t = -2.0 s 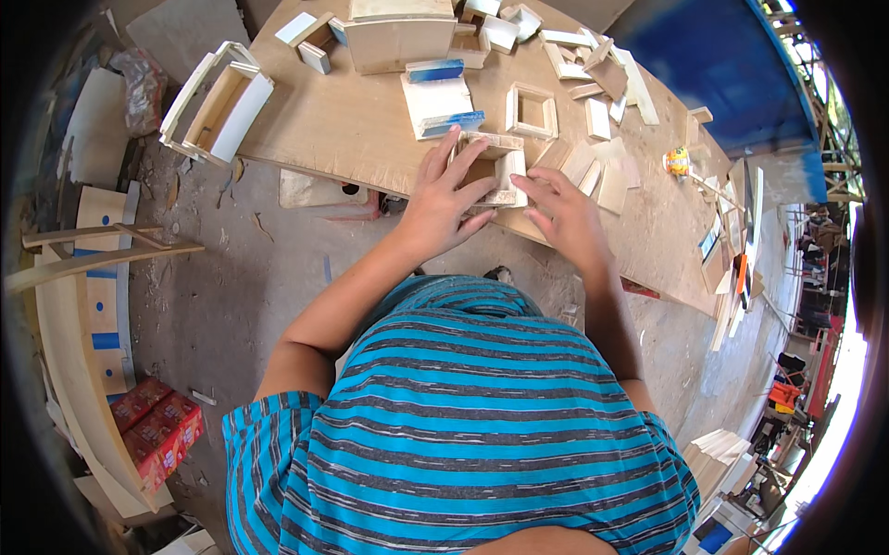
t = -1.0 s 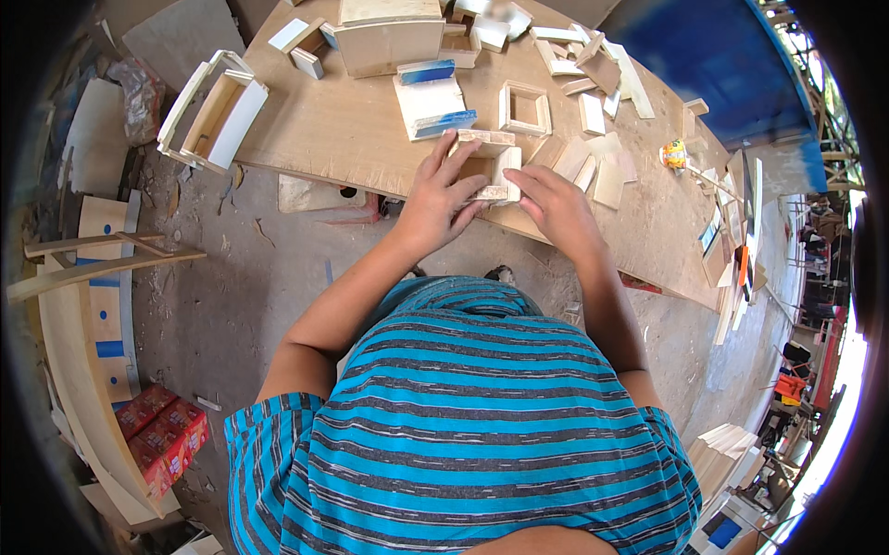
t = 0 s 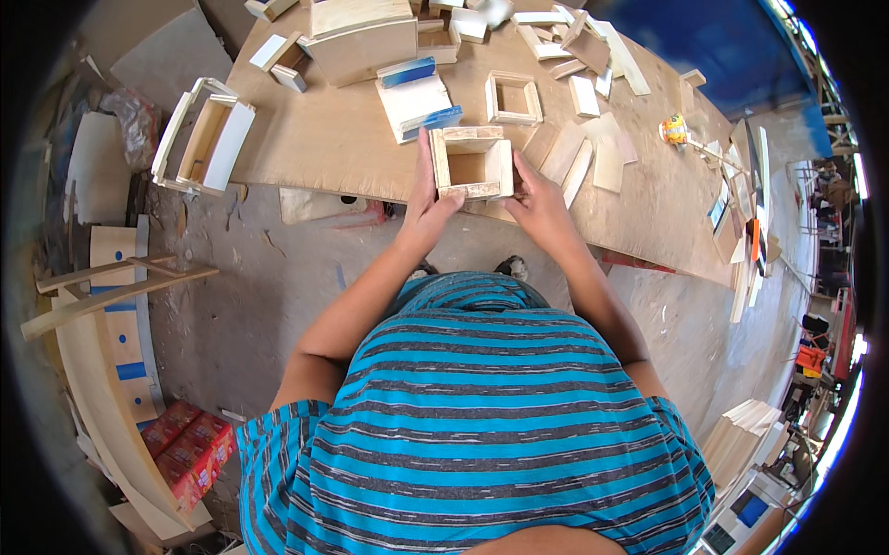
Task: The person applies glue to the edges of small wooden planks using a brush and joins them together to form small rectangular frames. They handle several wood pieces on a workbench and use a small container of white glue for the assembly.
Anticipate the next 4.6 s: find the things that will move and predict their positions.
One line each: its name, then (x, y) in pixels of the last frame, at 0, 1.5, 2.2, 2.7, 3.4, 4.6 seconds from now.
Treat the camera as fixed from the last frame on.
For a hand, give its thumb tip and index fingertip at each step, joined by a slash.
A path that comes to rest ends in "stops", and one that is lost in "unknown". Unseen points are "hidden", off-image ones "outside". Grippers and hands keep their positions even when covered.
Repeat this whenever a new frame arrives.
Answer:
left hand: (464, 198)/(425, 130) (437, 214)/(420, 134) (447, 207)/(424, 128) (456, 191)/(453, 138) (447, 212)/(423, 127) (445, 213)/(427, 132)
right hand: (502, 203)/(513, 150) (506, 200)/(512, 148) (531, 170)/(522, 128) (521, 153)/(496, 130) (476, 142)/(464, 121) (516, 163)/(516, 136)

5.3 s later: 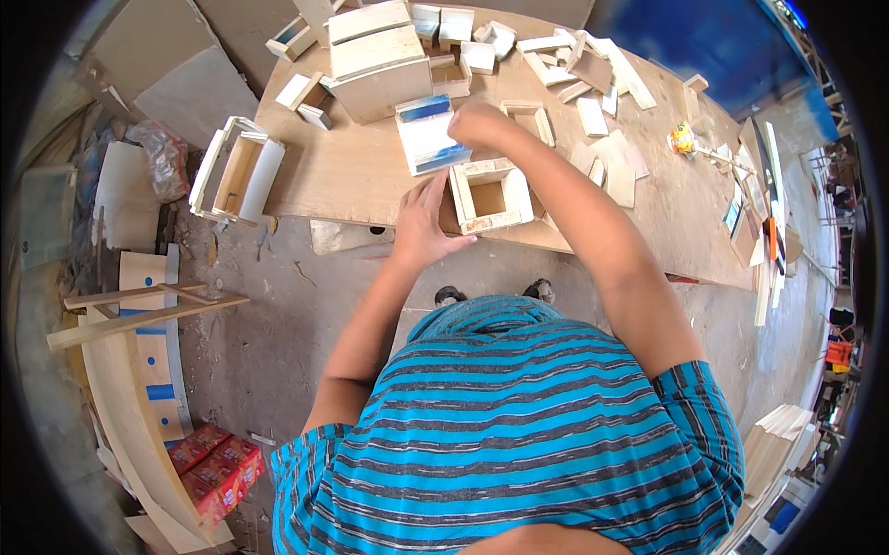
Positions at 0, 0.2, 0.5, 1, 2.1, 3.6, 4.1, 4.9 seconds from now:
small rectangular wooden box frame: (490, 197) (489, 200) (489, 201) (483, 199) (522, 194) (528, 193) (527, 195) (521, 197)
small rectangular plywood panel: (485, 169) (485, 169) (485, 169) (485, 169) (485, 169) (485, 169) (524, 167) (523, 166)
left hand: (470, 241)/(444, 168) (469, 244)/(440, 172) (469, 244)/(442, 172) (465, 244)/(439, 167) (504, 242)/(474, 168) (515, 239)/(487, 170) (512, 241)/(478, 171) (507, 240)/(476, 172)
right hand: (458, 133)/(463, 142) (440, 142)/(445, 158) (474, 140)/(470, 131) (545, 230)/(534, 190) (549, 176)/(544, 133) (547, 226)/(542, 198) (558, 181)/(555, 168) (540, 169)/(531, 141)

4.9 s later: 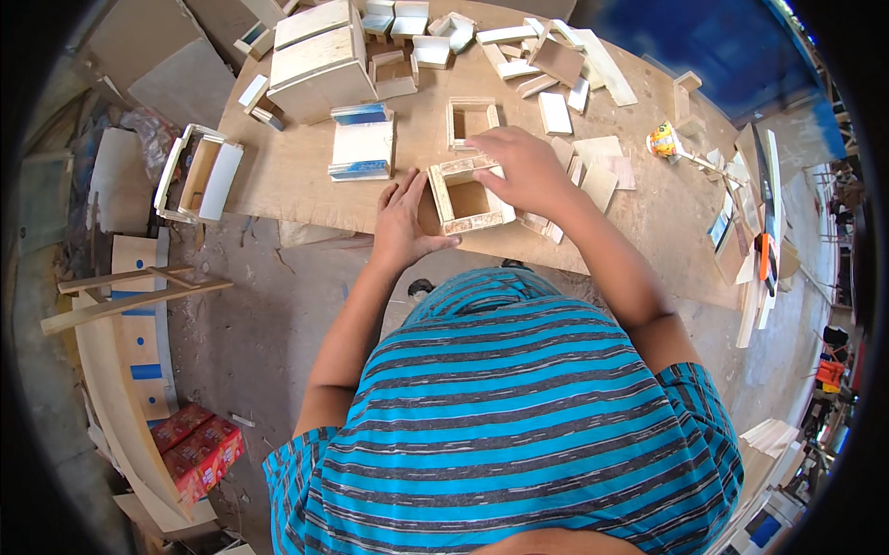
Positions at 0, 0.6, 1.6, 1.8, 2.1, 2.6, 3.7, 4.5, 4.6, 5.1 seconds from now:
small rectangular plywood panel: (465, 168) (459, 167) (491, 123) (485, 141) (471, 161) (474, 166) (469, 167) (475, 151) (475, 155) (474, 168)
right hand: (480, 172)/(472, 142) (471, 168)/(456, 154) (516, 135)/(514, 112) (510, 149)/(506, 127) (498, 158)/(491, 142) (504, 159)/(492, 158) (477, 174)/(462, 153) (498, 155)/(489, 140) (496, 162)/(487, 148) (489, 172)/(484, 161)

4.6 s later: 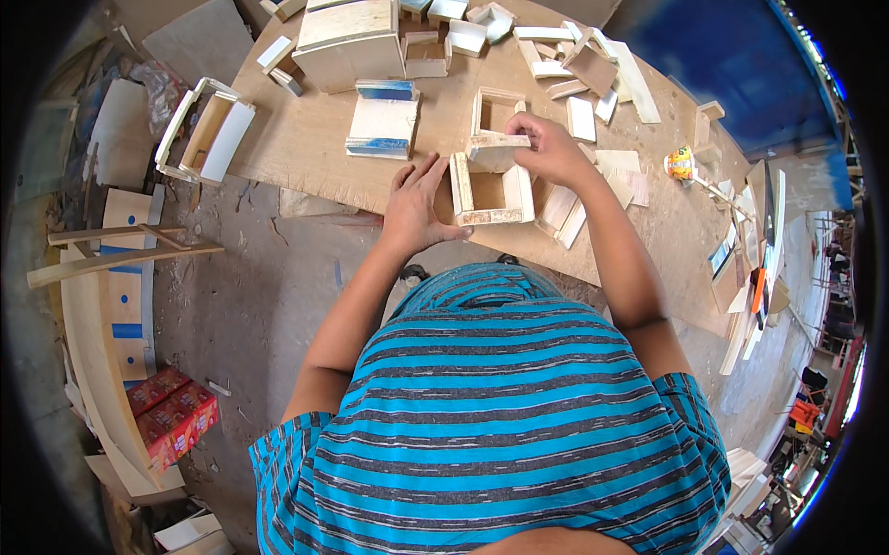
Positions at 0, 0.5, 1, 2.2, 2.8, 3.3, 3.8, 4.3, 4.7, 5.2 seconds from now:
right hand: (518, 158)/(510, 143) (509, 168)/(505, 155) (502, 169)/(498, 149) (503, 168)/(493, 150) (505, 162)/(492, 142) (510, 153)/(495, 137) (525, 146)/(516, 124) (523, 162)/(511, 149) (510, 166)/(493, 151) (508, 162)/(491, 149)

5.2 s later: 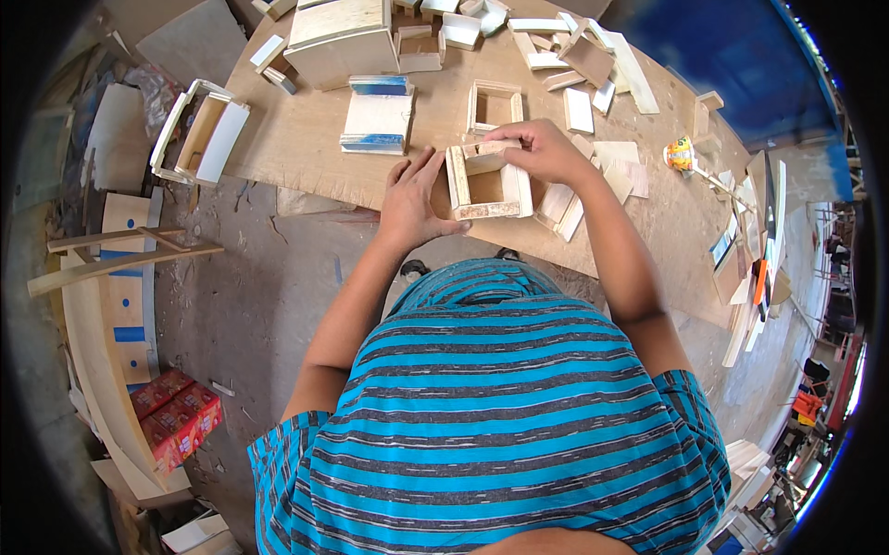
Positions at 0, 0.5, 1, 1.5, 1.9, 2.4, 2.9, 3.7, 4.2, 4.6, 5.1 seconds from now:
small rectangular plywood panel: (490, 151) (490, 156) (489, 156) (488, 156) (483, 157) (484, 157) (486, 156) (485, 155) (484, 157) (483, 157) (493, 110)
right hand: (505, 155)/(487, 142) (504, 160)/(488, 144) (525, 159)/(498, 148) (505, 158)/(491, 141) (494, 160)/(484, 145) (497, 154)/(483, 131) (528, 226)/(510, 134) (520, 226)/(507, 135) (514, 237)/(498, 145) (493, 170)/(486, 136) (511, 111)/(509, 96)

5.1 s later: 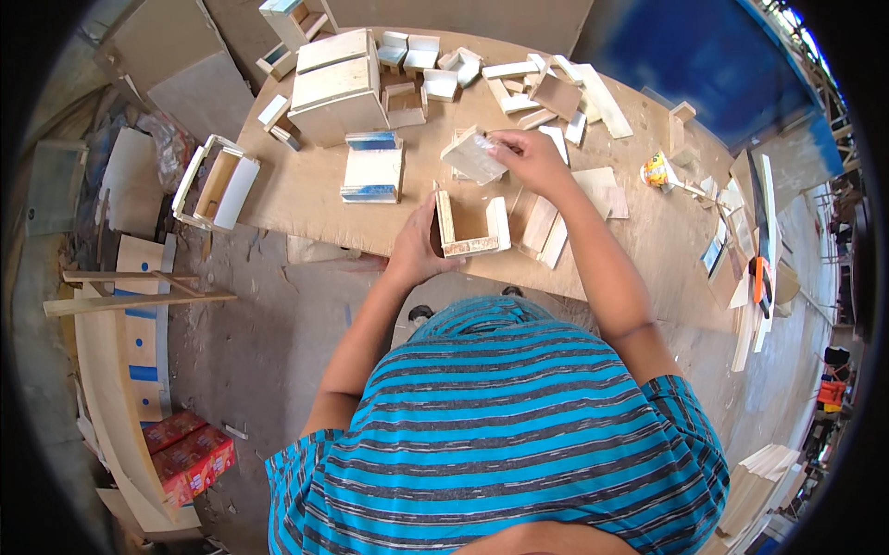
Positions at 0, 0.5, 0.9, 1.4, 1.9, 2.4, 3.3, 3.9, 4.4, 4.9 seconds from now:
small rectangular plywood panel: (474, 155) (478, 174) (474, 191) (482, 203) (487, 222) (452, 150) (539, 219) (642, 223) (644, 217) (641, 215)
thin wooden glue brush stick: (693, 194) (693, 194) (693, 194) (693, 194) (693, 194) (693, 194) (693, 194) (689, 180) (681, 172) (681, 165)
small yellow glue cup: (656, 172) (656, 172) (656, 172) (656, 172) (656, 172) (656, 172) (656, 172) (656, 172) (640, 172) (638, 180)
left hand: (460, 266)/(434, 188) (457, 220)/(440, 171) (455, 207)/(454, 196) (450, 221)/(451, 198) (450, 224)/(466, 203) (423, 160)/(430, 158) (524, 231)/(526, 206) (632, 223)/(631, 205) (636, 218)/(635, 197) (634, 215)/(629, 200)
right hand: (489, 154)/(488, 140) (512, 174)/(494, 155) (506, 214)/(492, 171) (512, 220)/(499, 184) (518, 233)/(478, 191) (522, 222)/(526, 157) (646, 227)/(670, 205) (687, 178)/(683, 175) (683, 166)/(675, 165) (692, 150)/(682, 162)

